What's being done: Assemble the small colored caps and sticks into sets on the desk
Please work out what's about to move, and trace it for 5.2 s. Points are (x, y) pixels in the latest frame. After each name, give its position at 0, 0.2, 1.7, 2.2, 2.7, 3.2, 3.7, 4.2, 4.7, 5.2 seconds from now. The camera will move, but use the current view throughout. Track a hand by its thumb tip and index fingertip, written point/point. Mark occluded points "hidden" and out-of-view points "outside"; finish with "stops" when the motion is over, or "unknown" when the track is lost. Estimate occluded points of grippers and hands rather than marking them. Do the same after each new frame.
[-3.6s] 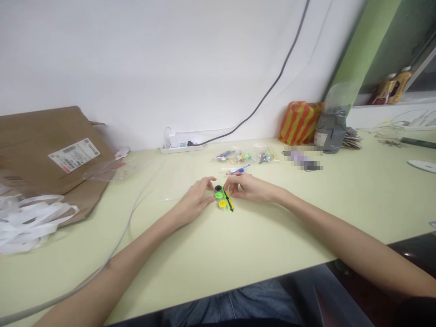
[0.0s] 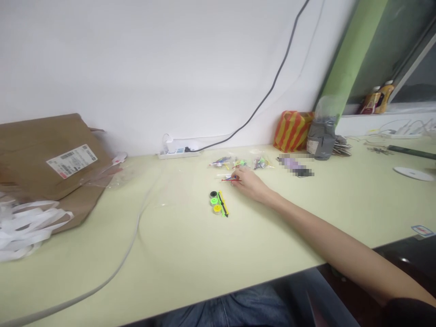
red plastic stick: (230, 180) (230, 182) (213, 192) (216, 190) (221, 184) (229, 190) (232, 192) (235, 195) (232, 199) (227, 201)
red round cap: (236, 179) (235, 180) (215, 195) (215, 191) (214, 200) (208, 192) stops
right hand: (235, 182)/(234, 181) (234, 184)/(233, 183) (218, 191)/(223, 196) (218, 196)/(222, 198) (220, 188)/(228, 193) (220, 184)/(227, 192) (222, 182)/(230, 189) (219, 187)/(227, 196) (220, 183)/(228, 189) (218, 184)/(227, 192)

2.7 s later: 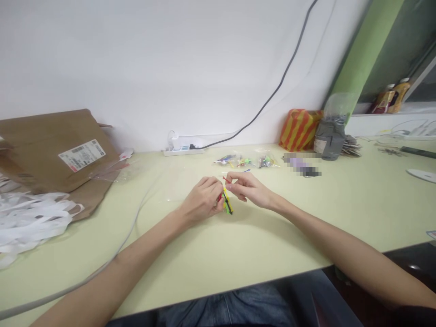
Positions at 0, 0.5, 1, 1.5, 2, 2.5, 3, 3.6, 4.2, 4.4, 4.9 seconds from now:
red plastic stick: (226, 181) (233, 187) (236, 189) (240, 193) (236, 196) (231, 198) (228, 200) stops
red round cap: (219, 196) (212, 188) (213, 186) (212, 185) (212, 185) (213, 186) (214, 186) (219, 184) (226, 180) (236, 185) (232, 187)
left hand: (222, 195)/(221, 200) (217, 188)/(213, 192) (218, 187)/(214, 189) (216, 186)/(215, 188) (216, 186)/(214, 188) (216, 186)/(214, 188) (217, 187)/(215, 189) (222, 188)/(220, 181) (219, 187)/(218, 176) (212, 184)/(216, 174) (212, 186)/(218, 179)
right hand: (225, 185)/(233, 190) (225, 181)/(232, 189) (226, 179)/(235, 187) (223, 184)/(231, 193) (224, 180)/(233, 187) (222, 181)/(231, 189) (222, 181)/(226, 188) (220, 182)/(220, 186) (228, 181)/(226, 184) (238, 184)/(236, 187) (234, 186)/(232, 188)

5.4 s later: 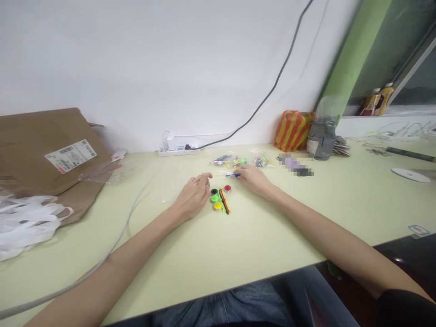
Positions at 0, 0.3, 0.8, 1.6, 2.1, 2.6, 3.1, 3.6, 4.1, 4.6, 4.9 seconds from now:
blue plastic stick: (234, 175) (233, 176) (232, 174) (218, 174) (223, 177) (223, 179) (227, 189) (225, 186) (223, 195) (224, 202) (224, 202)
blue round cap: (238, 175) (239, 177) (238, 175) (223, 179) (220, 185) (220, 187) (219, 191) (205, 181) (206, 182) (208, 182) (214, 184)
left hand: (209, 187)/(214, 179) (209, 187)/(214, 179) (210, 186)/(214, 181) (222, 190)/(219, 181) (222, 189)/(220, 187) (223, 190)/(221, 191) (222, 192)/(222, 195) (209, 181)/(208, 182) (210, 182)/(209, 182) (214, 184)/(210, 181) (220, 187)/(215, 183)
right hand: (241, 177)/(235, 176) (242, 176)/(240, 179) (241, 173)/(239, 176) (222, 178)/(223, 179) (220, 187)/(224, 186) (220, 188)/(224, 186) (222, 188)/(227, 189) (223, 182)/(227, 191) (222, 191)/(228, 197) (222, 180)/(226, 189) (216, 183)/(216, 187)

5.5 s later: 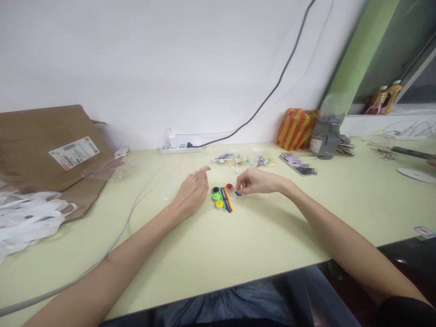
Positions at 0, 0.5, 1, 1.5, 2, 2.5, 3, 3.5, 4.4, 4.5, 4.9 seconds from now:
white plastic stick: hidden hidden hidden hidden (238, 172) (222, 180) (219, 180) (222, 177) stops
white round cap: hidden hidden hidden hidden (239, 172) (222, 180) (219, 180) (218, 182) stops
left hand: (207, 182)/(212, 170) (201, 189)/(213, 174) (208, 196)/(218, 178) (206, 193)/(217, 178) (204, 191)/(215, 176) (224, 188)/(220, 185) (221, 186)/(217, 183) (221, 187)/(221, 180) (222, 187)/(221, 184) (221, 188)/(222, 186) (216, 188)/(220, 191)
right hand: (239, 193)/(238, 194) (237, 192)/(232, 191) (237, 192)/(235, 191) (246, 173)/(238, 172) (240, 175)/(236, 171) (228, 186)/(214, 175) (226, 191)/(211, 175) (222, 178)/(220, 179) (222, 181)/(225, 184) stops

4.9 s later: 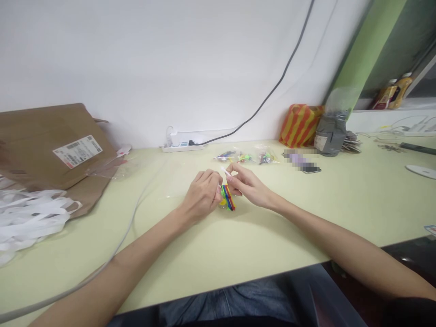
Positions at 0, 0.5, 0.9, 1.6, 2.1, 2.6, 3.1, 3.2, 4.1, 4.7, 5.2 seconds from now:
white plastic stick: (228, 174) (240, 189) (230, 193) stops
white round cap: (220, 182) (217, 180) (217, 181) (219, 179) (220, 179) (242, 199) (238, 196) stops
left hand: (219, 186)/(223, 188) (218, 181)/(219, 180) (220, 182)/(220, 180) (221, 182)/(220, 179) (225, 186)/(222, 174) (219, 182)/(220, 173) (219, 181)/(220, 173) (219, 181)/(220, 174) (212, 188)/(209, 193) stops
right hand: (226, 177)/(229, 181) (229, 178)/(237, 187) (229, 183)/(234, 189) (226, 180)/(233, 189) (222, 178)/(223, 182) (244, 200)/(243, 198) (238, 199)/(244, 194) (237, 198)/(244, 194) (239, 180)/(245, 187) (239, 180)/(239, 181) (248, 172)/(240, 159)

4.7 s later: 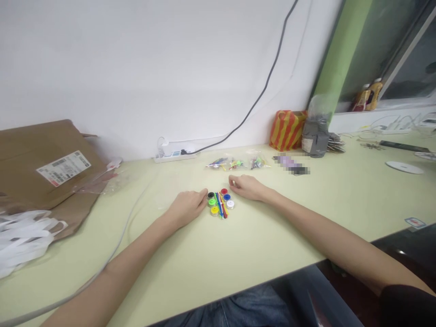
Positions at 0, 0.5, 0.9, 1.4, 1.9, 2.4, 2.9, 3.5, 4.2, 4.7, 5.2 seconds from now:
clear plastic bag: (235, 163) (235, 163) (238, 164) (240, 169) (242, 165) (247, 167) (247, 169) (258, 149) (195, 166) (204, 169) (201, 173)
bunch of colored caps and sticks: (235, 163) (234, 164) (238, 165) (239, 171) (239, 166) (248, 167) (237, 175) (229, 173) stops
left hand: (206, 197)/(203, 202) (206, 198)/(203, 203) (206, 198)/(203, 203) (207, 198)/(204, 203) (206, 198)/(203, 203) (206, 198)/(203, 203) (206, 198)/(203, 203) (203, 190)/(204, 193) (194, 175)/(191, 179) (199, 178)/(196, 181) (189, 174)/(185, 178)
right hand: (232, 187)/(232, 188) (241, 178)/(233, 166) (242, 178)/(237, 175) (237, 180)/(235, 169) (242, 168)/(240, 166) (254, 159)/(254, 161) (257, 161)/(256, 152) (278, 145)/(273, 142) (226, 170)/(229, 156) (223, 175)/(225, 179) (222, 178)/(228, 173)

